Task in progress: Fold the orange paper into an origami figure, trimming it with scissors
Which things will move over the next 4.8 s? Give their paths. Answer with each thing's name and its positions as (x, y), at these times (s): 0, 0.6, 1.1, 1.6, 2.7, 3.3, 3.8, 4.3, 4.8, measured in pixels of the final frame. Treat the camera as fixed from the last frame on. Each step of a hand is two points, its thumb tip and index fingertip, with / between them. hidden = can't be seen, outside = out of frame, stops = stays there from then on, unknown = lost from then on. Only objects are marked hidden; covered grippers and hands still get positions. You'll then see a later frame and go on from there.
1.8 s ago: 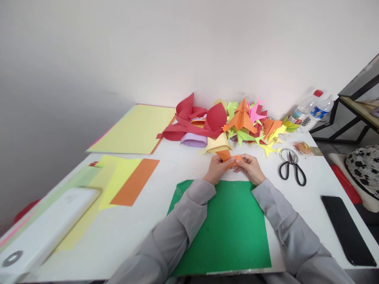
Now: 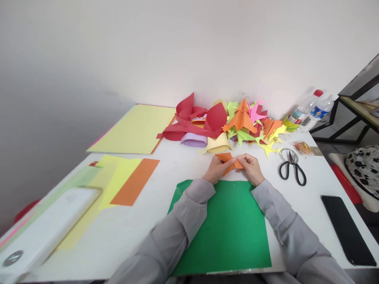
orange origami figure: (230, 162) (231, 162) (231, 158) (233, 154) (234, 156) (235, 158) (237, 160) stops
left hand: (237, 159)/(232, 165) (235, 158)/(232, 160) (238, 164)/(236, 157) (238, 163)/(237, 156) (235, 160)/(234, 157) (237, 162)/(237, 160) (237, 159)/(239, 161) (232, 153)/(234, 160) (232, 153)/(235, 160)
right hand: (238, 157)/(238, 162) (236, 161)/(237, 161) (238, 159)/(240, 162) (239, 156)/(238, 160) (233, 164)/(234, 170) (236, 160)/(235, 168) stops

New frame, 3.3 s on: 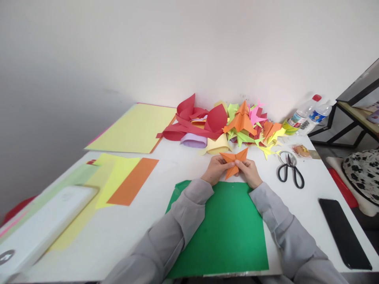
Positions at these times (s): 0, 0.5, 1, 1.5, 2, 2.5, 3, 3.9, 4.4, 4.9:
left hand: (236, 164)/(236, 162) (236, 161)/(239, 163) (231, 155)/(233, 162) (231, 155)/(234, 162) (225, 151)/(231, 159) (239, 166)/(237, 165) (239, 167)/(238, 164) (236, 163)/(235, 163) (234, 160)/(231, 164) (238, 164)/(234, 168)
right hand: (235, 162)/(234, 169) (236, 160)/(236, 171) (236, 161)/(234, 169) (237, 160)/(235, 170) (237, 160)/(234, 169) (239, 158)/(235, 169) (238, 159)/(236, 171) (235, 160)/(235, 174) (235, 160)/(241, 172) (237, 160)/(234, 161)

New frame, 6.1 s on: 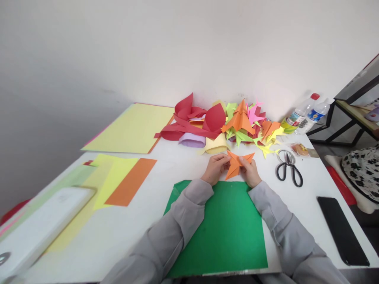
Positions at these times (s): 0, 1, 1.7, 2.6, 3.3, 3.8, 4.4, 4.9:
orange origami figure: (237, 163) (234, 155) stops

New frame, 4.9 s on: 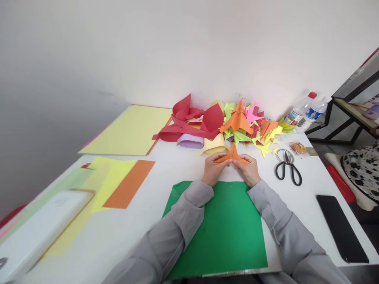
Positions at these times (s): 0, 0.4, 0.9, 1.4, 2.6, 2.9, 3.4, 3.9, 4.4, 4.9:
orange origami figure: (233, 155) (233, 155) (234, 153) (236, 154) (236, 154) (234, 155) (232, 155) (229, 153) (224, 151) (228, 153)
left hand: (234, 160)/(229, 155) (233, 160)/(231, 160) (233, 159)/(230, 158) (229, 155)/(228, 158) (219, 149)/(224, 152) (234, 160)/(232, 159) (236, 162)/(232, 160) (232, 159)/(229, 156) (227, 155)/(225, 153) (231, 157)/(229, 155)
right hand: (233, 161)/(236, 160) (235, 159)/(236, 160) (236, 158)/(237, 157) (235, 159)/(238, 157) (235, 159)/(238, 157) (233, 161)/(236, 160) (237, 156)/(236, 162) (237, 156)/(236, 157) (241, 153)/(238, 156) (234, 159)/(235, 156)

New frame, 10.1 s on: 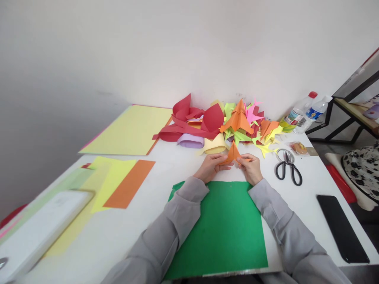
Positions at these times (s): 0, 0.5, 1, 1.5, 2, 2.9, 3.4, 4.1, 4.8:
orange origami figure: (233, 154) (233, 154) (233, 154) (236, 153) (240, 153) stops
left hand: (228, 157)/(230, 158) (230, 164)/(232, 158) (230, 162)/(231, 158) (235, 163)/(235, 161) (235, 162)/(234, 161) (232, 158)/(232, 160) (229, 156)/(232, 157) (230, 157)/(228, 157) (226, 154)/(226, 148)

